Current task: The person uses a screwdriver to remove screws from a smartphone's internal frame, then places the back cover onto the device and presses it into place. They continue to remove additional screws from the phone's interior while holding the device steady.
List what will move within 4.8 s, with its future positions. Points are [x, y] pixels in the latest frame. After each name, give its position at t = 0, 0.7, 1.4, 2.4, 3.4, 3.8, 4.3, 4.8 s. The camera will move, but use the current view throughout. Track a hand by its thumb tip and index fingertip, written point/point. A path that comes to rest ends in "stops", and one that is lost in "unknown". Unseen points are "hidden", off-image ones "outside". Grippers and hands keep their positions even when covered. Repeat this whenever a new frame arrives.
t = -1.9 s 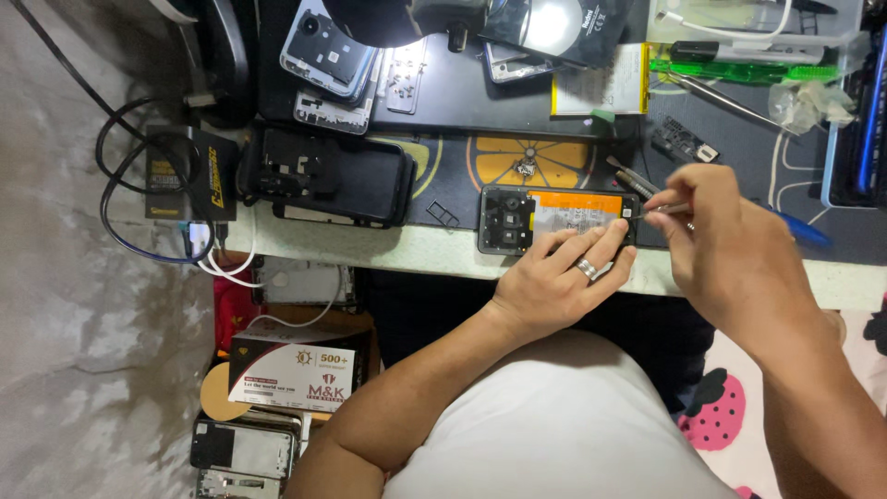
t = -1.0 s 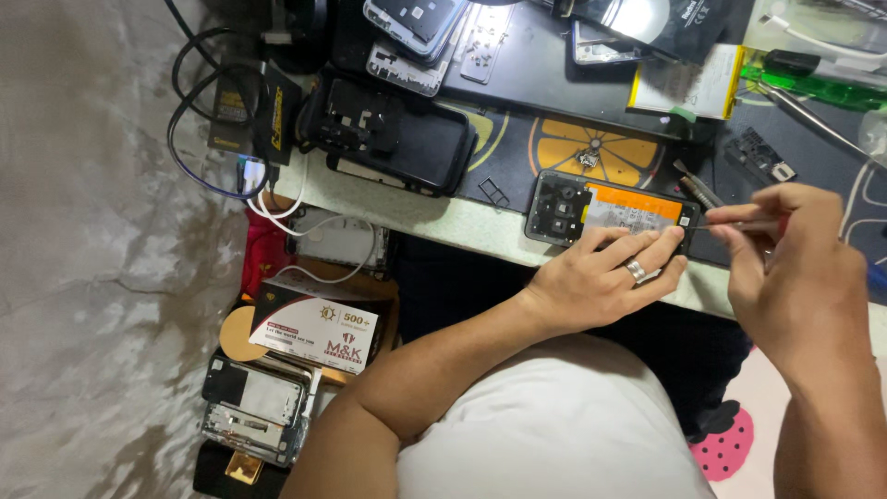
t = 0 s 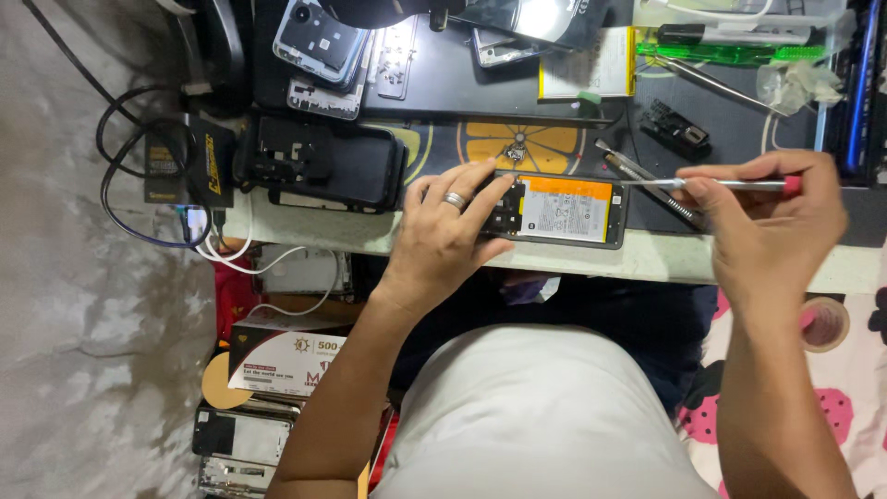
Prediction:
smartphone with orange-and-white battery: [546, 209] [549, 219] [552, 217] [560, 224] stops
silver screwdriver with red cap: [714, 184] [649, 189] [650, 189] [673, 191] [673, 197] [666, 191] [631, 189] [619, 185]
left hand: [508, 248]/[508, 174] [514, 263]/[492, 156] [517, 257]/[469, 149] [519, 223]/[505, 191] [522, 170]/[513, 163] [519, 159]/[516, 169] [531, 161]/[528, 160] [536, 164]/[532, 164]
right hand: [700, 175]/[745, 165] [647, 181]/[669, 179] [651, 183]/[673, 177] [677, 182]/[698, 183] [676, 189]/[697, 188] [670, 187]/[692, 187] [628, 190]/[650, 183] [617, 186]/[636, 188]

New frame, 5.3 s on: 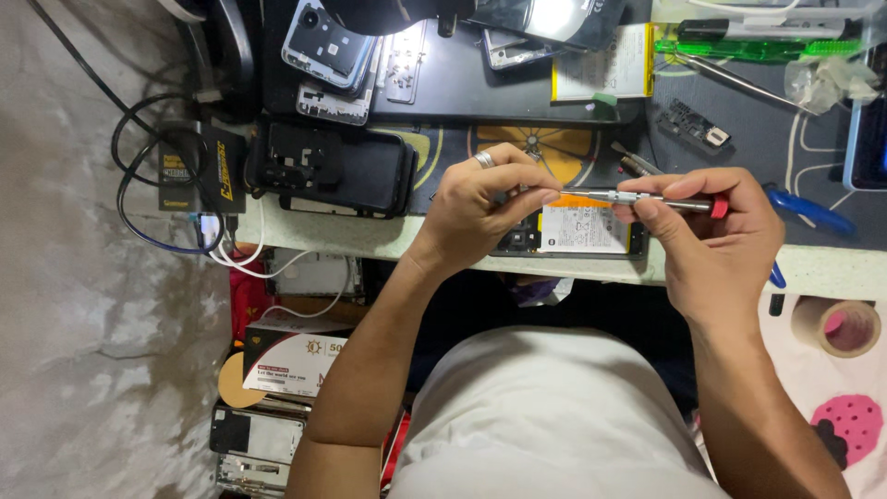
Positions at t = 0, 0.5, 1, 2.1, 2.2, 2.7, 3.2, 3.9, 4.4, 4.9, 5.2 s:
silver screwdriver with red cap: [644, 200] [629, 192] [618, 181] [538, 176] [556, 181] [640, 224] [733, 203] [780, 193] [628, 217] [675, 218] [629, 211]
left hand: [554, 197]/[555, 185] [531, 205]/[515, 198] [526, 206]/[511, 195] [465, 221]/[491, 173] [480, 212]/[486, 181] [505, 259]/[487, 178] [501, 258]/[478, 180] [497, 245]/[473, 168] [546, 231]/[541, 204] [531, 165]/[522, 141] [497, 198]/[486, 174]
right hand: [646, 200]/[672, 194] [623, 189]/[665, 167] [609, 188]/[645, 154] [518, 191]/[532, 157] [547, 193]/[565, 162] [637, 212]/[667, 199] [737, 200]/[773, 198] [787, 189]/[824, 184] [631, 220]/[661, 208] [677, 201]/[711, 192] [640, 277]/[656, 254]

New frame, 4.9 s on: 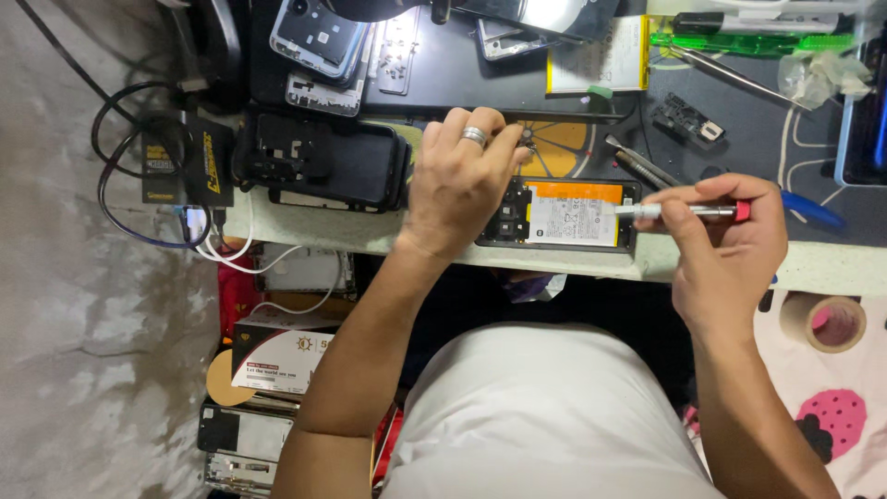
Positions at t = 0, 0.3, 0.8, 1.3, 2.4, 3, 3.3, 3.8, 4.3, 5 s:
silver screwdriver with red cap: [672, 211] [626, 204] [551, 192] [477, 181] hidden hidden hidden hidden hidden hidden
black back cover with white label: hidden hidden hidden hidden [550, 178] [633, 259] [612, 236] [549, 211] [545, 209] [563, 210]
left hand: [527, 157]/[518, 132] [492, 190]/[481, 165] [369, 194]/[351, 180] [356, 195]/[341, 186] [369, 196]/[353, 187] [587, 297]/[620, 196] [649, 313]/[626, 198] [491, 256]/[476, 199] [485, 250]/[471, 213] [532, 253]/[537, 206]
right hand: [675, 194]/[708, 185] [637, 271]/[654, 247] [573, 271]/[563, 233] [440, 200]/[441, 159] [601, 233]/[615, 154] [646, 308]/[683, 234] [629, 298]/[649, 221] [588, 262]/[580, 197] [577, 261]/[566, 198] [609, 246]/[631, 172]

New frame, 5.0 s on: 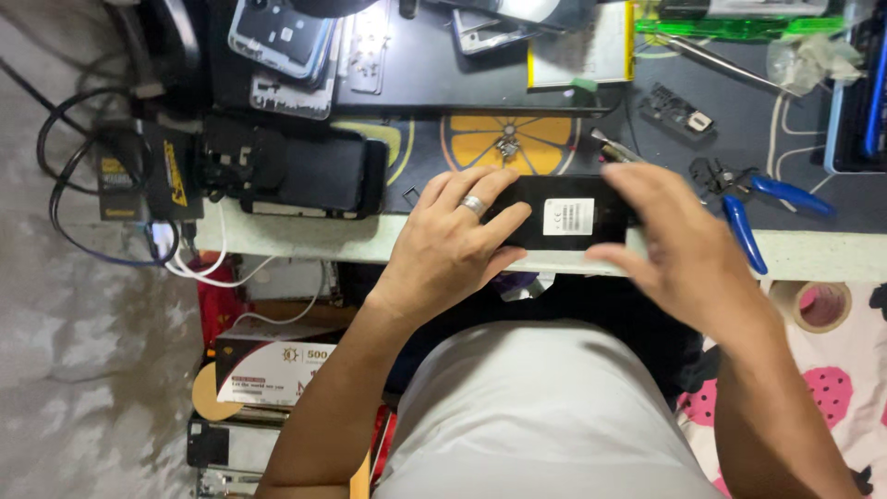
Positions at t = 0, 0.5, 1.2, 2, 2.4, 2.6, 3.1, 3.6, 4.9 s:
smartphone with orange-and-white battery: [547, 215] [554, 211] [551, 209] [565, 226] [574, 223] [574, 225] [562, 229] [552, 237] [597, 251]
silver screwdriver with red cap: hidden [689, 61] [699, 72] [713, 83] stops
black back cover with white label: [547, 213] [548, 211] [546, 211] [559, 225] [569, 220] [570, 222] hidden hidden hidden
left hand: [518, 258]/[520, 211] [527, 257]/[524, 217] [517, 254]/[522, 217] [525, 262]/[537, 223] [534, 231]/[507, 161] [527, 227]/[505, 173] [507, 207]/[535, 170] [548, 221]/[548, 181] [429, 214]/[402, 187]
right hand: [597, 247]/[616, 170] [713, 98]/[693, 44] [687, 129]/[702, 103] [617, 223]/[625, 187] [635, 221]/[647, 184] [637, 230]/[650, 185] [606, 316]/[610, 293] [579, 263]/[606, 216] [624, 217]/[609, 215]

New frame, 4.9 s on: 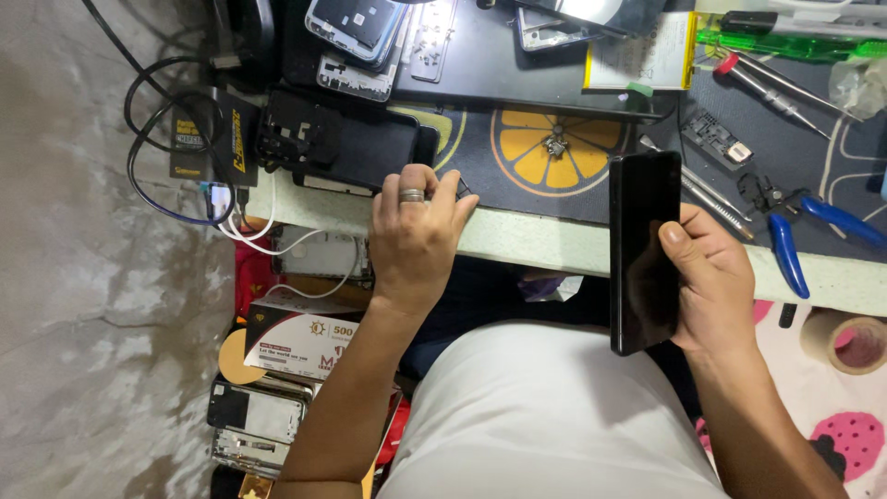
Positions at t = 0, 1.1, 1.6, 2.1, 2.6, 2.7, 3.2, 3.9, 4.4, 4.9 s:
smartphone with orange-and-white battery: [646, 251] [623, 282] [623, 270] [631, 266] [641, 288] [640, 288] [599, 266] [578, 222] [546, 227] [540, 237]
small black SIM tray: [463, 190] [569, 206] [577, 209] hidden hidden hidden hidden hidden hidden hidden
left hand: [474, 201]/[452, 171] [549, 192]/[546, 199] [557, 197]/[552, 203] [582, 211]/[577, 211] [592, 246]/[617, 195] [598, 244]/[621, 191] [572, 207]/[587, 188] [577, 208]/[539, 126] [525, 164]/[533, 116] [509, 148]/[535, 123]
right hand: [671, 224]/[654, 220] [642, 248]/[620, 240] [652, 252]/[644, 239] [650, 254]/[660, 228] [660, 267]/[681, 196] [655, 265]/[676, 196] [613, 265]/[642, 196] [602, 281]/[615, 241] [577, 319]/[571, 268] [578, 307]/[571, 276]

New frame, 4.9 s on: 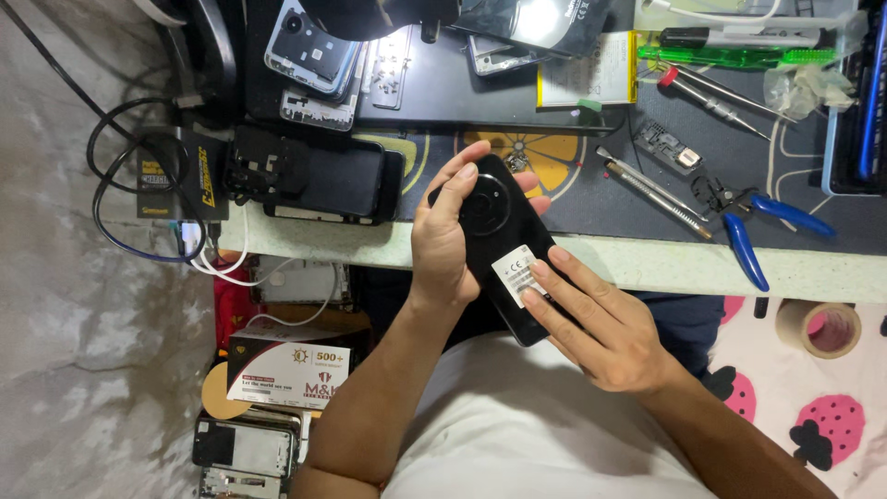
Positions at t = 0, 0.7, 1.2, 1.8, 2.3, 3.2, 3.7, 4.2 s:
smartphone with orange-and-white battery: [502, 249] [519, 249] [509, 234] [532, 231] [487, 210] [368, 105] [315, 58] [325, 57]
left hand: [466, 167]/[488, 142] [516, 244]/[495, 142] [522, 245]/[474, 148] [491, 226]/[466, 172] [479, 254]/[459, 209] unknown
right hand: [544, 314]/[532, 284] [562, 319]/[554, 280] [551, 294]/[545, 268] [583, 283]/[584, 247] [536, 264]/[529, 252] [531, 306]/[514, 285] [538, 292]/[523, 267] [543, 56]/[587, 3]

